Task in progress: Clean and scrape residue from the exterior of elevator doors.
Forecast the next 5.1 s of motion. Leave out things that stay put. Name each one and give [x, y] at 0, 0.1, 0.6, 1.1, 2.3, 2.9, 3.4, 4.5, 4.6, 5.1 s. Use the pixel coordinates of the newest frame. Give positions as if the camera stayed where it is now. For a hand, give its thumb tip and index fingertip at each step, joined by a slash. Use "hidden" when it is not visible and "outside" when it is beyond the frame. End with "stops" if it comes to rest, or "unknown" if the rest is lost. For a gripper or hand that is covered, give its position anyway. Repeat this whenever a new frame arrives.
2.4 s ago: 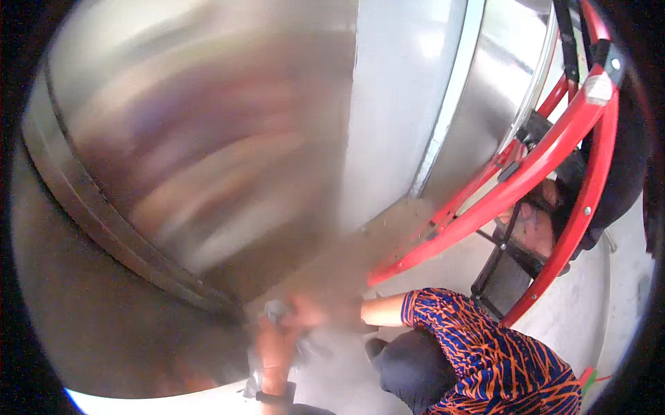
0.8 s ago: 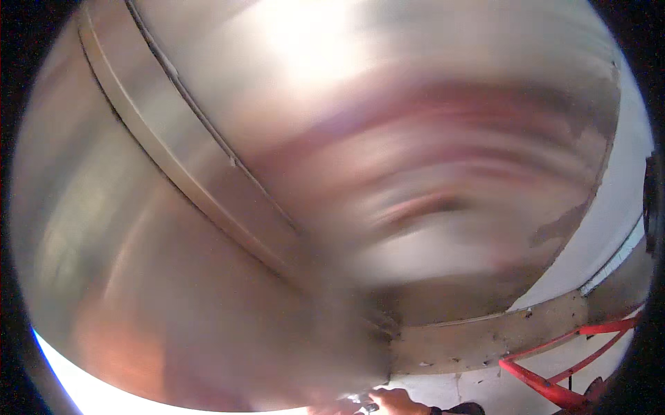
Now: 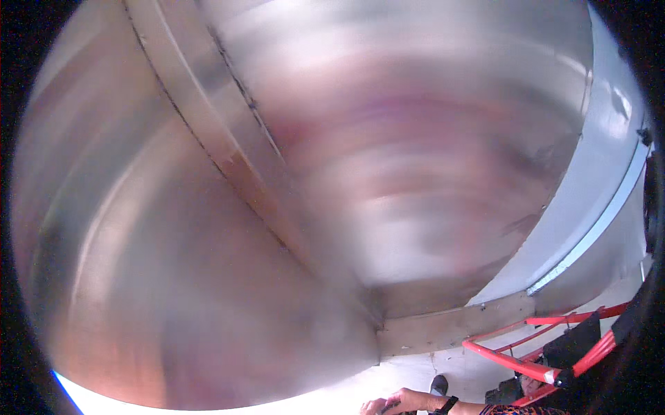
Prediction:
crumpled silver-gray plastic film: [387, 408] outside outside outside hidden hidden hidden hidden hidden hidden
left hand: outside/[386, 400] outside/[387, 412] outside outside unknown
right hand: [385, 414]/[384, 410] outside outside outside unknown

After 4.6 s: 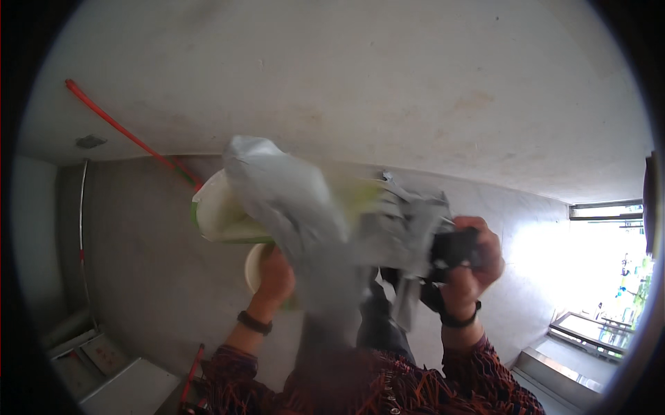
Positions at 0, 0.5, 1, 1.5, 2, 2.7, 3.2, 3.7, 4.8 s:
crumpled silver-gray plastic film: [364, 239] [281, 222] [285, 228] hidden hidden hidden hidden hidden hidden
crumpled black and gray plastic film: hidden hidden hidden hidden hidden hidden hidden outside [422, 197]
green woven sack: [272, 207] [307, 208] [301, 217] [325, 199] [331, 177] [358, 162] stops
left hand: [300, 262]/[301, 244] [309, 280]/[307, 277] [298, 273]/[297, 270] [322, 236]/[325, 229] [332, 242]/[333, 225] [366, 331]/[361, 325] [309, 408]/[301, 401] outside [378, 219]/[379, 217]
right hand: [450, 253]/[459, 235] [325, 257]/[317, 254] [334, 243]/[332, 231] [394, 255]/[394, 243] [404, 284]/[399, 272] [390, 310]/[396, 309] outside outside [423, 209]/[426, 196]

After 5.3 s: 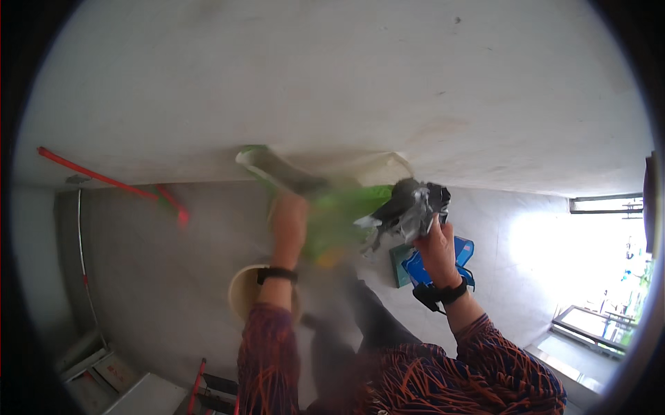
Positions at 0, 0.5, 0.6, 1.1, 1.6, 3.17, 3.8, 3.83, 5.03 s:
crumpled black and gray plastic film: [410, 211] [309, 226] [320, 220] [294, 249] [310, 239] hidden hidden hidden hidden
green woven sack: [327, 202] [328, 226] [321, 231] [317, 223] [313, 235] [278, 259] outside stops
left hand: [304, 208]/[301, 202] [311, 291]/[308, 287] [306, 300]/[305, 296] [302, 301]/[301, 298] [314, 307]/[313, 304] [290, 319]/[285, 312] outside outside outside
right hand: [420, 224]/[423, 214] [341, 230]/[332, 222] [330, 229]/[322, 217] [322, 285]/[302, 263] [317, 258]/[316, 249] [329, 254]/[328, 243] outside outside outside

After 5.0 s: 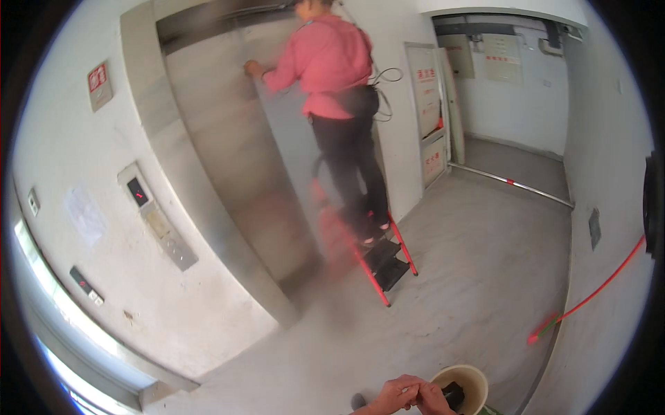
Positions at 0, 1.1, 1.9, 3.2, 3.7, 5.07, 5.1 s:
left hand: [420, 384]/[425, 383] [314, 295]/[319, 301] [299, 240]/[302, 241] [343, 274]/[345, 272] [352, 293]/[354, 296] [430, 335]/[429, 336] [433, 337]/[433, 339]
right hand: [424, 384]/[405, 391] [324, 304]/[323, 311] [296, 233]/[289, 243] [372, 276]/[374, 281] [432, 320]/[438, 316] [452, 272]/[455, 274] [449, 271]/[452, 272]

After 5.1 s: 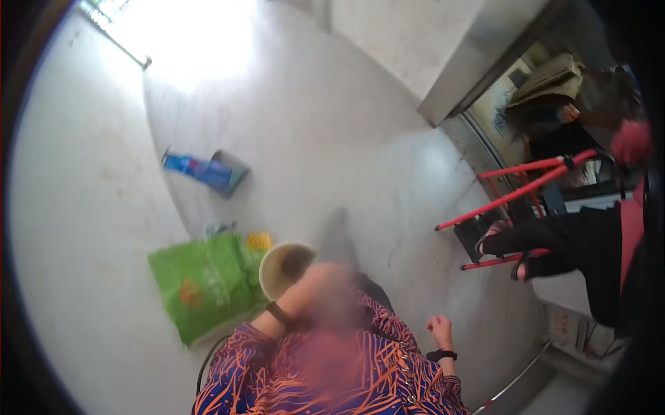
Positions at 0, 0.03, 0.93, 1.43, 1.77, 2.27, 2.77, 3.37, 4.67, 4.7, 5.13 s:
left hand: [345, 278]/[345, 277] [341, 282]/[340, 280] [340, 261]/[338, 259] [358, 276]/[356, 272] [306, 266]/[306, 263] [202, 196]/[203, 197] [180, 167]/[174, 166] [182, 164]/[177, 164] [176, 187]/[176, 186] [175, 187]/[175, 185] [177, 168]/[179, 166]
right hand: [432, 318]/[429, 322] [435, 316]/[432, 319] [414, 301]/[412, 306] [435, 291]/[432, 295] [415, 301]/[415, 302] [372, 249]/[375, 253] [327, 159]/[330, 167] [315, 156]/[319, 162] [271, 162]/[279, 172] [274, 166]/[280, 176] [270, 168]/[275, 177]

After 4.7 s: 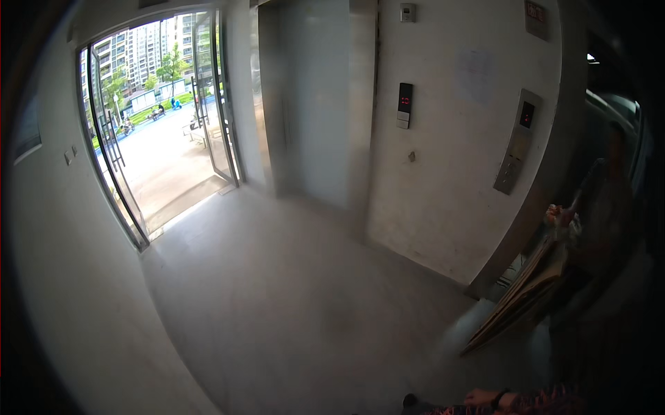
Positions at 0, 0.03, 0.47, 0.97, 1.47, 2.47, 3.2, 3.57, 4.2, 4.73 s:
left hand: outside outside outside [294, 405]/[290, 399] [327, 369]/[322, 364] [403, 366]/[409, 358] [406, 368]/[397, 367] [421, 345]/[409, 349] [389, 337]/[383, 342] [264, 335]/[265, 340]
right hand: [465, 401]/[467, 403] [465, 402]/[467, 405] [460, 405]/[463, 408] [459, 413]/outside outside outside outside outside outside [456, 370]/[455, 376]

